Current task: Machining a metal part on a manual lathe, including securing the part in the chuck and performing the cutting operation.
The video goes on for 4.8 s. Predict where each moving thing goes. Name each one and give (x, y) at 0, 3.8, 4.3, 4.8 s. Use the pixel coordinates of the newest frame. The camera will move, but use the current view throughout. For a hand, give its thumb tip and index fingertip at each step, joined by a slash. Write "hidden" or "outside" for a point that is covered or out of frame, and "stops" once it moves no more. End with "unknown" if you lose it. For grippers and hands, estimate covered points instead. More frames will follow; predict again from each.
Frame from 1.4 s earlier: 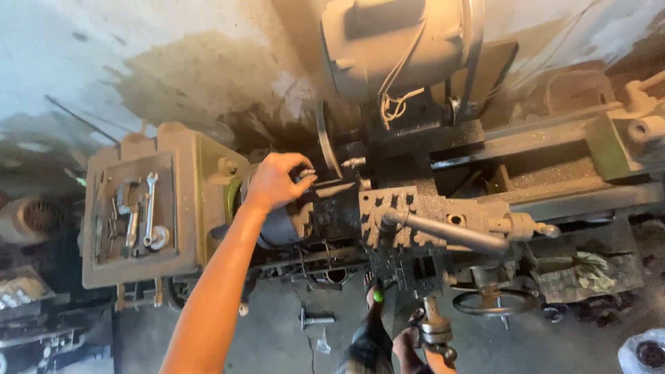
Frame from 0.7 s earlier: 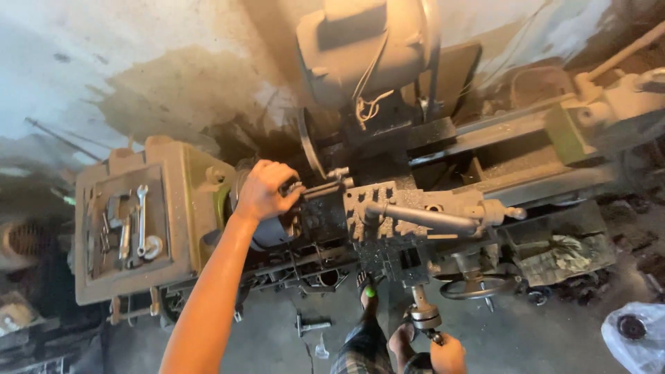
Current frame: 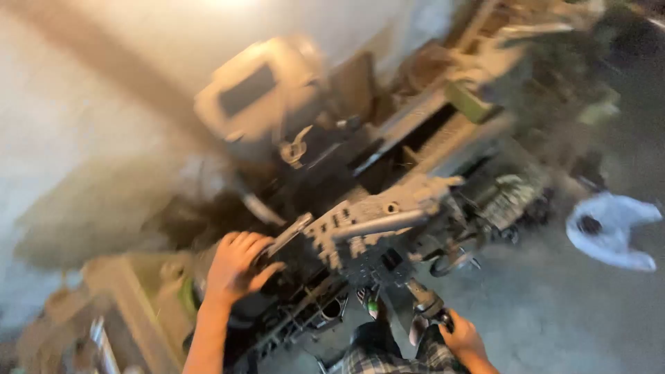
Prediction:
small steel shaft: (268, 252) hidden outside outside
left hand: (282, 262)/(273, 243) outside outside outside
right hand: (441, 325)/(445, 315) outside outside outside

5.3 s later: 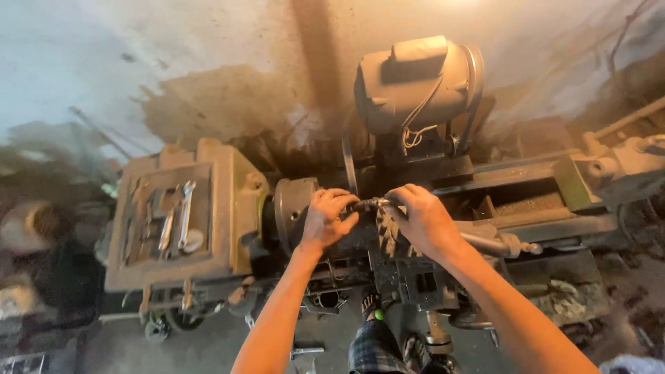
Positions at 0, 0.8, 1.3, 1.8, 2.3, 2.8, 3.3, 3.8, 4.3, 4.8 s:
dark round gear: (393, 205) (372, 195) (382, 202) stops
right hand: (389, 209)/(388, 199) (361, 202)/(361, 192) (390, 218)/(389, 206) (394, 215)/(390, 203) (388, 222)/(390, 209) (382, 218)/(386, 219) (396, 207)/(395, 206) (393, 207)/(386, 201) (393, 219)/(383, 199) (383, 220)/(386, 213)

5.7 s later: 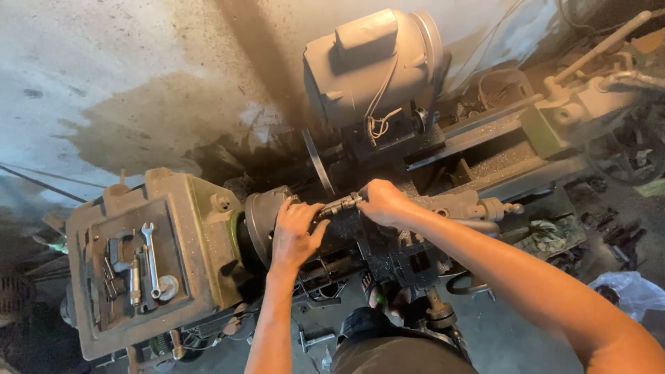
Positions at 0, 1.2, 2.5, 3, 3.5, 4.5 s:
small steel shaft: (335, 207) (343, 205) (321, 195) (315, 189) stops
dark round gear: (363, 196) (363, 198) (341, 189) (336, 179) stops
left hand: (328, 222)/(322, 206) (348, 215)/(344, 200) (313, 205)/(312, 194) (310, 200)/(307, 190) stops
right hand: (361, 211)/(365, 210) (373, 199)/(366, 198) (347, 205)/(343, 192) (356, 187)/(339, 176) (354, 185)/(337, 172) (350, 192)/(342, 181)

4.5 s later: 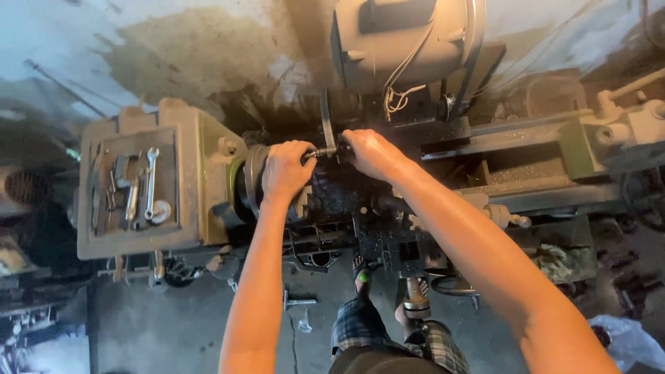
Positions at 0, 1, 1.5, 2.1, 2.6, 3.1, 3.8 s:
left hand: (313, 160)/(313, 152) (315, 157)/(316, 148) (287, 219)/(283, 211) (202, 285)/(195, 281) (232, 269)/(227, 275) (305, 179)/(300, 165) (316, 154)/(313, 148)

